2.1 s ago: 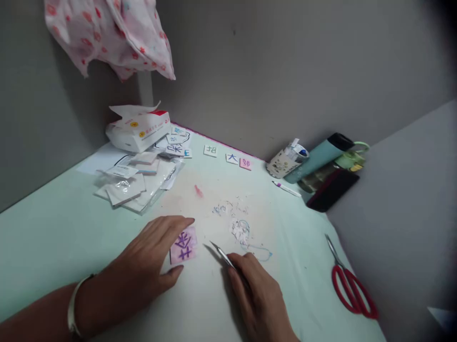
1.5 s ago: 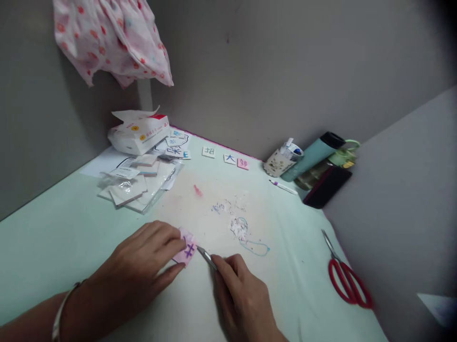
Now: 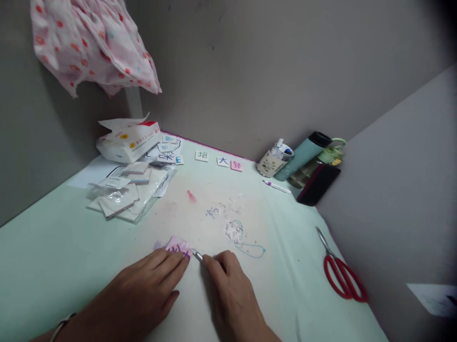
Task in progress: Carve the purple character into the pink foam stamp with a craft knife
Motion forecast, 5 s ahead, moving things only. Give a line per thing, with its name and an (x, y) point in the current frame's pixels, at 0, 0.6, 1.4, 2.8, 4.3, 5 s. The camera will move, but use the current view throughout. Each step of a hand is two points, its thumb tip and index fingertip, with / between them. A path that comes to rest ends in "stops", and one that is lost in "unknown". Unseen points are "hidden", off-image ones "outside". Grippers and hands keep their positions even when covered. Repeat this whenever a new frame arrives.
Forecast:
silver craft knife: (202, 259) (206, 260) (202, 260) (201, 258) (201, 254) (210, 252)
right hand: (217, 279)/(201, 257) (220, 277)/(202, 254) (220, 282)/(201, 256) (220, 281)/(200, 255) (219, 276)/(200, 254) (225, 269)/(208, 251)

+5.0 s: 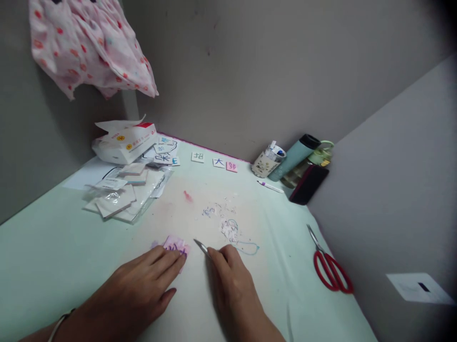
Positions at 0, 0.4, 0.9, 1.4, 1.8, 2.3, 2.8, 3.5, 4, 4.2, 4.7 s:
pink foam stamp with purple character: (176, 248) (183, 259) (185, 263) (184, 262) (184, 260) (184, 261) (184, 270) (180, 263) (181, 260) (179, 267) (181, 266)
silver craft knife: (206, 250) (212, 252) (200, 254) (204, 253) (202, 249) (206, 252) (203, 253) (210, 253) (211, 257) (211, 259) (201, 270)
left hand: (166, 273)/(186, 258) (170, 276)/(193, 274) (168, 284)/(197, 281) (169, 285)/(195, 279) (169, 284)/(196, 278) (169, 285)/(195, 280) (167, 275)/(180, 280) (174, 270)/(181, 251) (177, 272)/(180, 241) (169, 276)/(171, 251) (176, 275)/(175, 277)
right hand: (220, 266)/(204, 249) (206, 264)/(203, 255) (203, 261)/(201, 269) (202, 262)/(201, 272) (208, 256)/(203, 264) (202, 263)/(198, 267) (202, 260)/(199, 268) (201, 266)/(203, 268) (194, 276)/(201, 279) (192, 275)/(196, 278) (182, 283)/(191, 293)

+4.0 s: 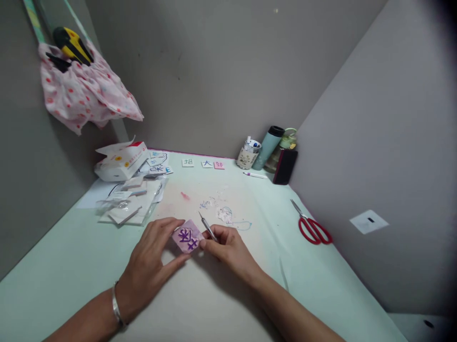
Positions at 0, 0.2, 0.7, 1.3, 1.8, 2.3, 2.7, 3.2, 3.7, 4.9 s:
pink foam stamp with purple character: (188, 237) (187, 240) (188, 241) (189, 242) (187, 257) (184, 245) (190, 232) (191, 236) (191, 237) (174, 271)
silver craft knife: (210, 231) (210, 232) (204, 241) (202, 245) (203, 242) (211, 236) (216, 234) (214, 236) (214, 236) (222, 242)
left hand: (187, 247)/(185, 224) (181, 246)/(179, 227) (187, 248)/(185, 249) (184, 248)/(192, 250) (183, 245)/(185, 253) (173, 232)/(173, 237) (186, 249)/(179, 214) (186, 248)/(187, 227) (183, 242)/(187, 221) (186, 246)/(187, 241)
right hand: (199, 244)/(205, 248) (198, 243)/(202, 248) (191, 251)/(200, 259) (191, 254)/(200, 262) (189, 252)/(191, 261) (196, 245)/(196, 250) (200, 242)/(200, 241) (194, 244)/(195, 241) (195, 242)/(200, 243) (215, 222)/(209, 231)

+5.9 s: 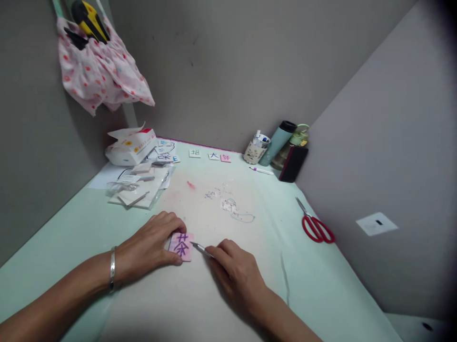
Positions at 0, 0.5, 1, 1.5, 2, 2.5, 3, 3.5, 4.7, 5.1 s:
right hand: (215, 259)/(204, 255) (216, 254)/(210, 256) (216, 252)/(208, 238) (223, 256)/(210, 245) (220, 258)/(203, 247) stops

